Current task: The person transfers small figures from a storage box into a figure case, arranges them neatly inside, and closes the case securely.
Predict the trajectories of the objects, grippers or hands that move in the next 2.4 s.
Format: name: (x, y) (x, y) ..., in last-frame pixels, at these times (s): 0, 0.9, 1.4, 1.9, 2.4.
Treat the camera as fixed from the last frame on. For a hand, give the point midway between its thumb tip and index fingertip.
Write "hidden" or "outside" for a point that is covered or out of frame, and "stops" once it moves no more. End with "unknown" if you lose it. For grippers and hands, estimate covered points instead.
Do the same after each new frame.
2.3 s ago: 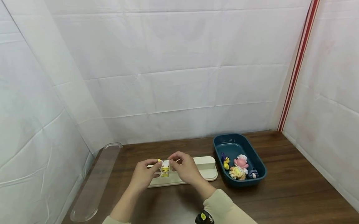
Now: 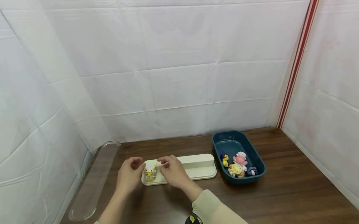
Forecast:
left hand: (142, 159) (161, 150) (177, 147) (192, 149) (205, 150)
right hand: (157, 161) (173, 153) (185, 149) (196, 148) (207, 147)

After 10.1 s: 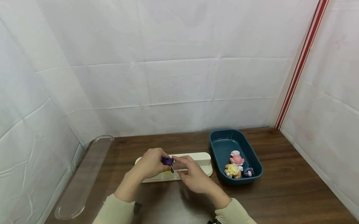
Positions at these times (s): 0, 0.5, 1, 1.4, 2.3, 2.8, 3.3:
yellow Pikachu figure with purple hat: (168, 164) (164, 166) (162, 167) (161, 167) (161, 167) (163, 173) hidden
left hand: (168, 162) (165, 164) (162, 164) (161, 164) (163, 160) (171, 150) (184, 147)
right hand: (172, 162) (169, 166) (167, 170) (164, 173) (166, 169) (177, 157) (190, 149)

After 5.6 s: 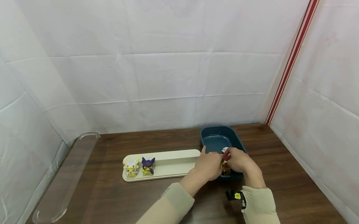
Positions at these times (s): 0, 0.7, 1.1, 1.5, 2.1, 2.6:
blonde-haired doll figure: (225, 167) (225, 167) (225, 165) (224, 162) (224, 155) (221, 153)
left hand: (216, 163) (214, 165) (214, 164) (217, 158) (217, 154) (216, 151)
right hand: (220, 158) (219, 159) (218, 159) (217, 154) (217, 145) (216, 141)

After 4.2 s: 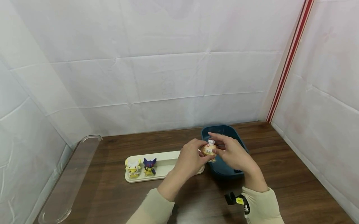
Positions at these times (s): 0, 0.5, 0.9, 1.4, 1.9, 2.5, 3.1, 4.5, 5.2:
blonde-haired doll figure: (209, 150) (203, 151) (198, 153) (192, 156) (186, 160) (178, 162) (174, 162) (169, 164) (168, 164)
left hand: (206, 148) (201, 149) (197, 151) (190, 156) (184, 160) (176, 160) (172, 162) (162, 162) (160, 162)
right hand: (206, 140) (199, 141) (194, 144) (188, 149) (183, 154) (175, 156) (171, 157) (167, 159) (166, 160)

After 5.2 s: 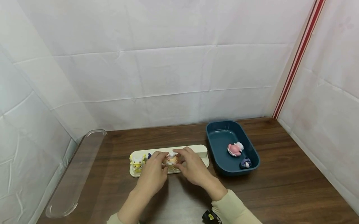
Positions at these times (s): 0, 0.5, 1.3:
left hand: (165, 158) (164, 158) (175, 150)
right hand: (171, 156) (171, 156) (180, 148)

